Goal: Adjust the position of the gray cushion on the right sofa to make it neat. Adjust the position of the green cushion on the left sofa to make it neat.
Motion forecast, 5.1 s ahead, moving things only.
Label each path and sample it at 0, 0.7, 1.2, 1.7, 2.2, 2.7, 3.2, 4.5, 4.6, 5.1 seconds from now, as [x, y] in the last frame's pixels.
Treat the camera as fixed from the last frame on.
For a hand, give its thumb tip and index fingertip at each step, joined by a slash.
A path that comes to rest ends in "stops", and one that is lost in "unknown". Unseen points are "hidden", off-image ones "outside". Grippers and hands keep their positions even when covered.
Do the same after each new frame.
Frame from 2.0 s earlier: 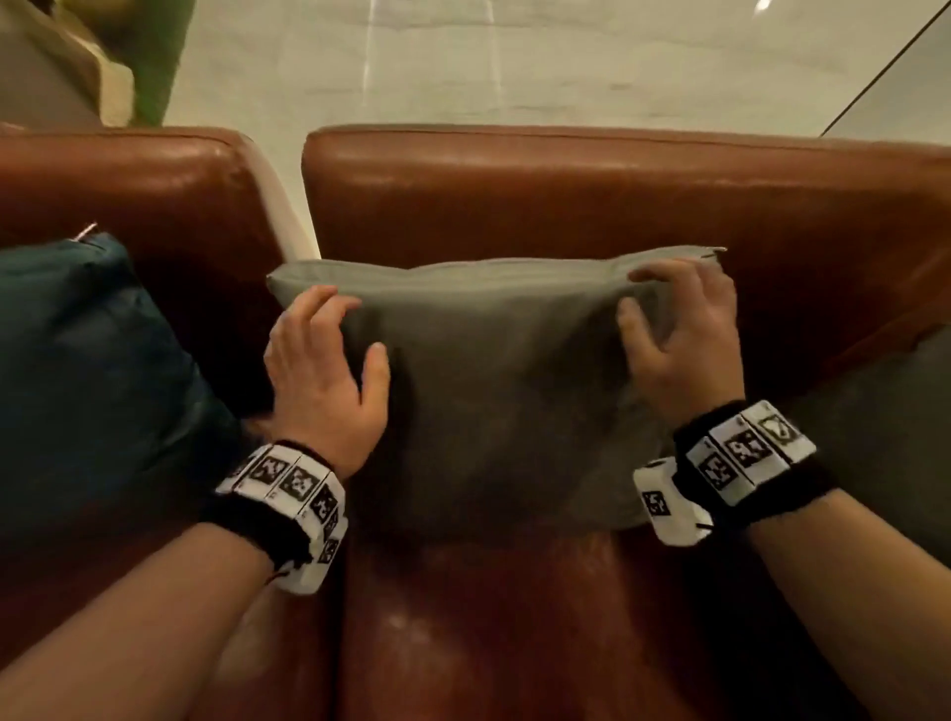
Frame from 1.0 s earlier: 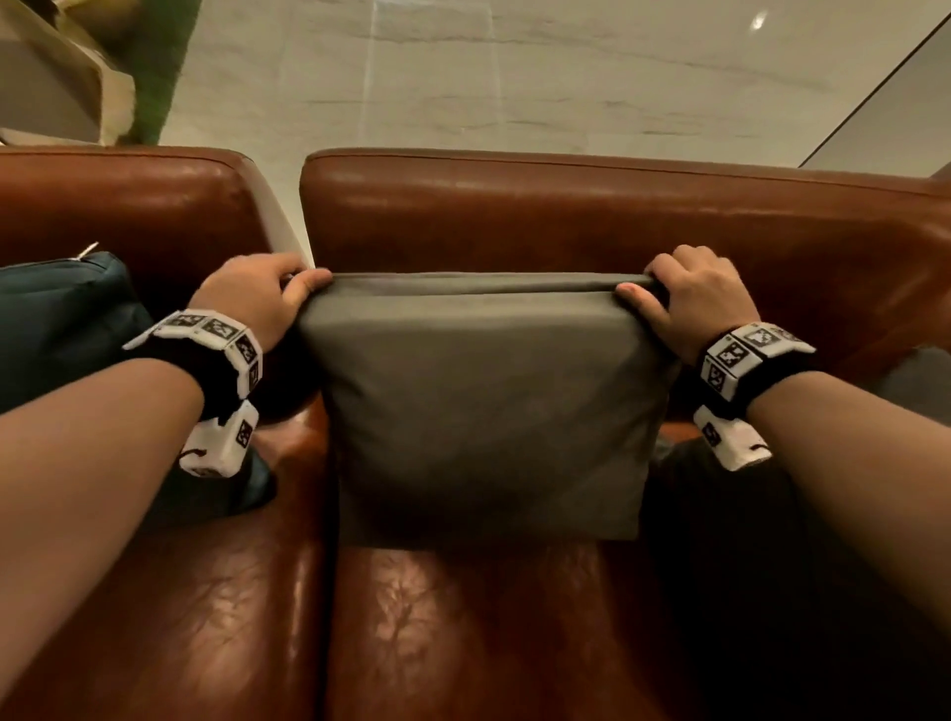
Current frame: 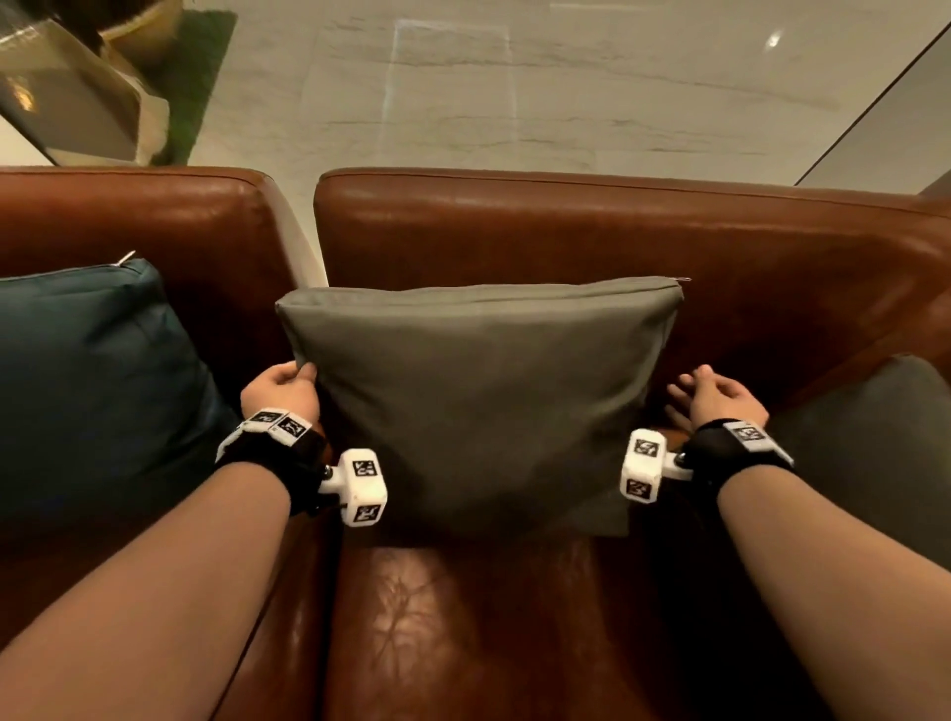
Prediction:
teal green cushion: [86, 398] [86, 398] [129, 405] [131, 421] [182, 435] [174, 415] [179, 411] [212, 406] [230, 412] [239, 410]
left hand: [310, 364]/[306, 363] outside outside outside outside/[15, 298] outside outside outside outside outside
right hand: [695, 364]/[685, 373] outside [44, 288]/[124, 284] [76, 276]/[106, 293] [20, 311]/[72, 305] [26, 285]/[106, 287] [236, 297]/[249, 291] [254, 376]/[259, 378] [269, 407]/[295, 398] [260, 451]/[291, 457]

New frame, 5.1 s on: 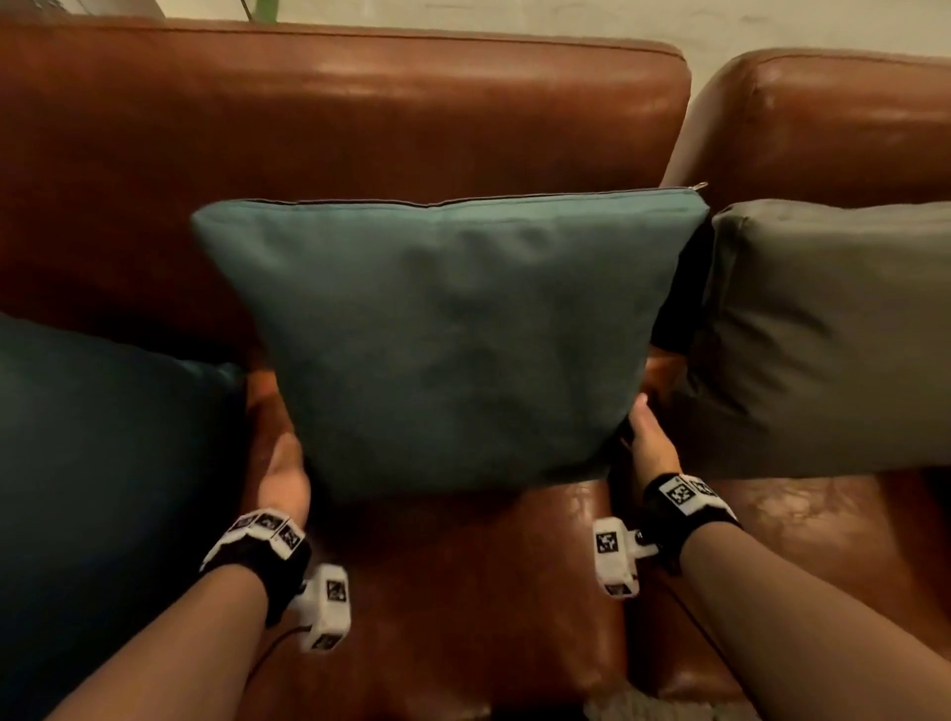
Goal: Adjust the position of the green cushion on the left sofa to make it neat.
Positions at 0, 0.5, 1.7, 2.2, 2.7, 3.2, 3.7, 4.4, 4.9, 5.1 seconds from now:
teal green cushion: [458, 342] [455, 332] [462, 351] [461, 354] [466, 347] [460, 344] [462, 358] [459, 365] [466, 363] [445, 335]
left hand: [285, 424]/[301, 420] [288, 456]/[293, 454] [435, 332]/[442, 256] [428, 323]/[436, 242] [362, 277]/[356, 211] [357, 387]/[320, 317] [324, 225]/[300, 187] [325, 205]/[310, 218] [216, 220]/[204, 234] [118, 360]/[125, 330]
right hand: [626, 385]/[612, 391] [622, 400]/[614, 404] [443, 364]/[431, 296] [494, 302]/[504, 230] [432, 424]/[404, 367] [550, 369]/[566, 303] [588, 211]/[601, 171] [568, 201]/[583, 209] [595, 195]/[596, 192] [466, 235]/[445, 200]

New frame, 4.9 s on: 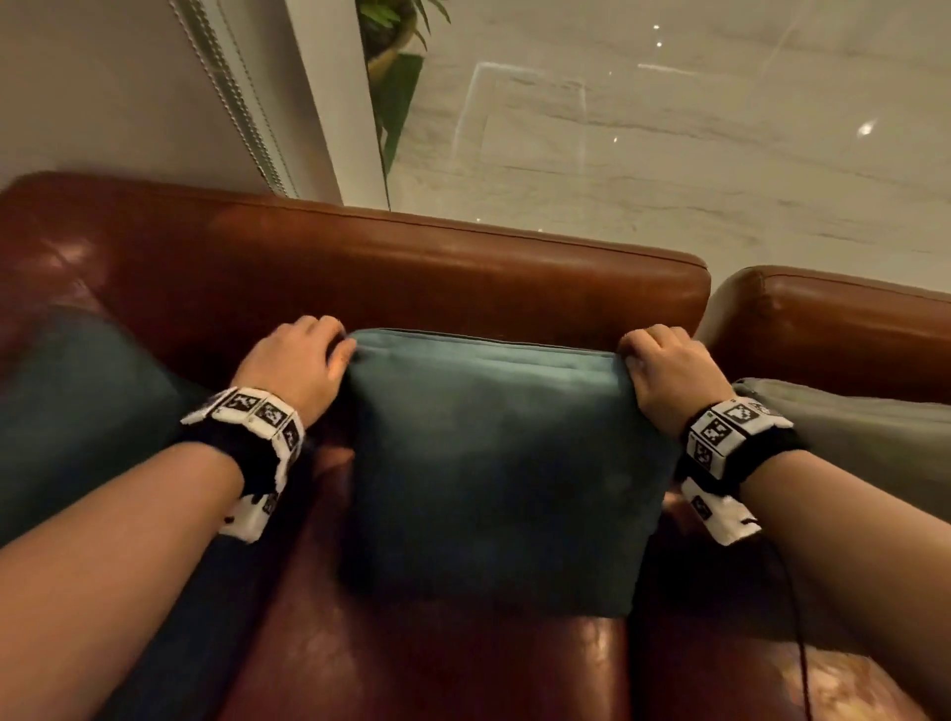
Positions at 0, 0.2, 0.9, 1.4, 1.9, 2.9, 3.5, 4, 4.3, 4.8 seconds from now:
teal green cushion: [502, 468] [488, 440] stops
teal green cushion: [82, 468] [82, 468] outside outside outside outside outside outside outside outside
left hand: [354, 343]/[339, 347] [287, 437]/[288, 415] outside outside outside [229, 646]/[213, 576] outside outside outside outside
right hand: [626, 358]/[627, 354] [527, 379]/[514, 353] outside outside outside [201, 429]/[200, 407] outside outside outside outside

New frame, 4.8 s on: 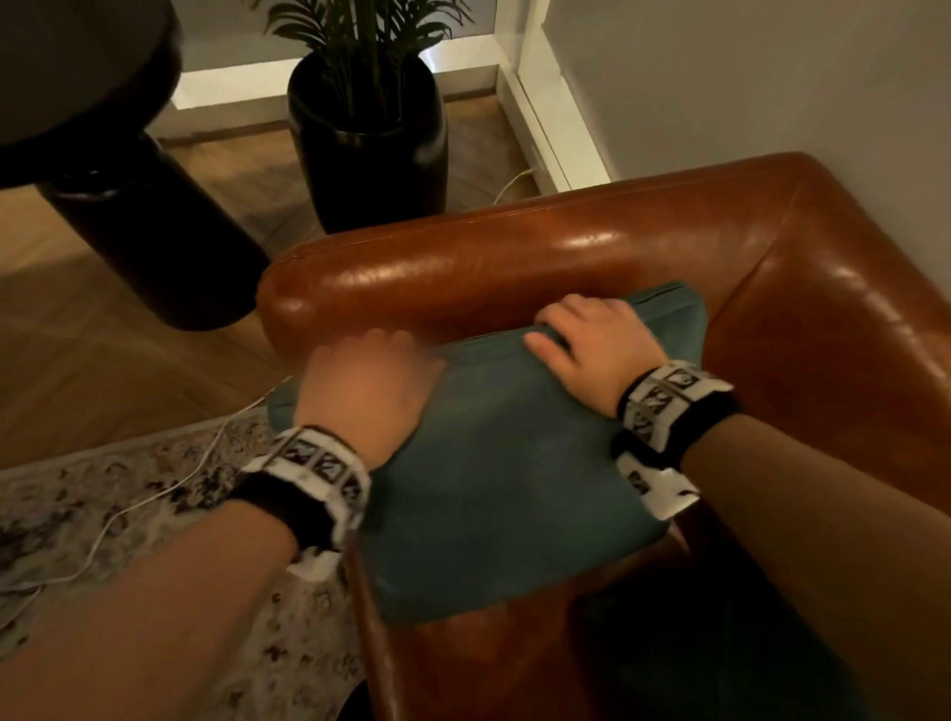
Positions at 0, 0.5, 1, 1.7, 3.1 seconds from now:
left hand: [435, 366]/[404, 370] [279, 405]/[289, 392] [290, 444]/[300, 444] [299, 461]/[314, 453] [352, 531]/[338, 519]
right hand: [527, 340]/[537, 332] [710, 296]/[700, 282] [715, 340]/[696, 339] [701, 381]/[697, 379] [680, 464]/[671, 451]

